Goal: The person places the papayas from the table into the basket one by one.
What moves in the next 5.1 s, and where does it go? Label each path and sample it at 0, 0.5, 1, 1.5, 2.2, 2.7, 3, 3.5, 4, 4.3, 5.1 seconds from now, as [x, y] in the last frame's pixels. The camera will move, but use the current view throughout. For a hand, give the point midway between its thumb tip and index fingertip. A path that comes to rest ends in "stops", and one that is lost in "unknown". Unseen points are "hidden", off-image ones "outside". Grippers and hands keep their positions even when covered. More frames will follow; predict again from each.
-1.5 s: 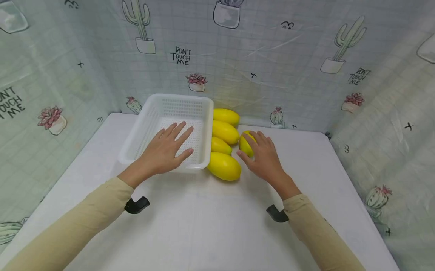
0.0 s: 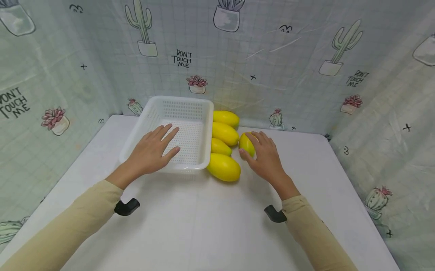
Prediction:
left hand: [176, 140] [169, 139] [164, 137] [159, 135] [152, 134] [147, 131] unknown
right hand: [242, 143] [245, 143] [248, 143] stops

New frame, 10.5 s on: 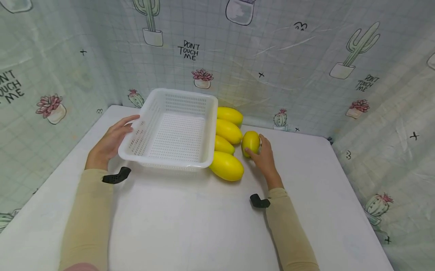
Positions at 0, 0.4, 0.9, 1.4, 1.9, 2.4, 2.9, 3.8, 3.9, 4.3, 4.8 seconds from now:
small yellow papaya: [251, 144] [251, 144] [251, 144] [250, 144] [251, 141] [251, 137] [250, 133] [243, 131] stops
right hand: [252, 141] [252, 141] [251, 139] [250, 139] [252, 136] [252, 131] [251, 129] [244, 125] stops

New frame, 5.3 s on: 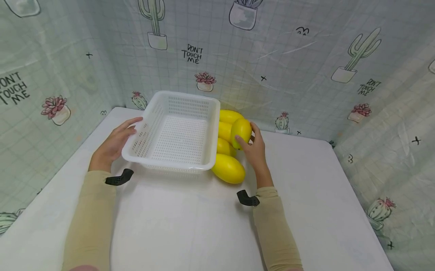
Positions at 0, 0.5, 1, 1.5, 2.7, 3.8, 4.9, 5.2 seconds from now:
small yellow papaya: [241, 133] [240, 134] [235, 133] [231, 135] [220, 135] [215, 135] [186, 157] [186, 157]
right hand: [243, 128] [241, 127] [237, 128] [232, 129] [221, 130] [218, 132] [214, 134] [218, 133]

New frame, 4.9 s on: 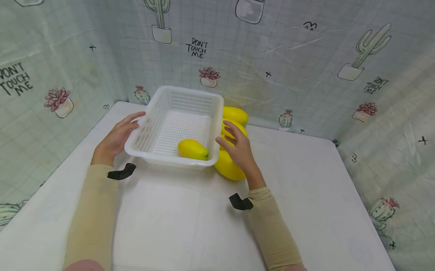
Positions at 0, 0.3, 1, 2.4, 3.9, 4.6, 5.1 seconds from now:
right hand: [219, 130] [222, 129] [232, 133] [236, 142] [236, 149] [235, 150] [231, 154]

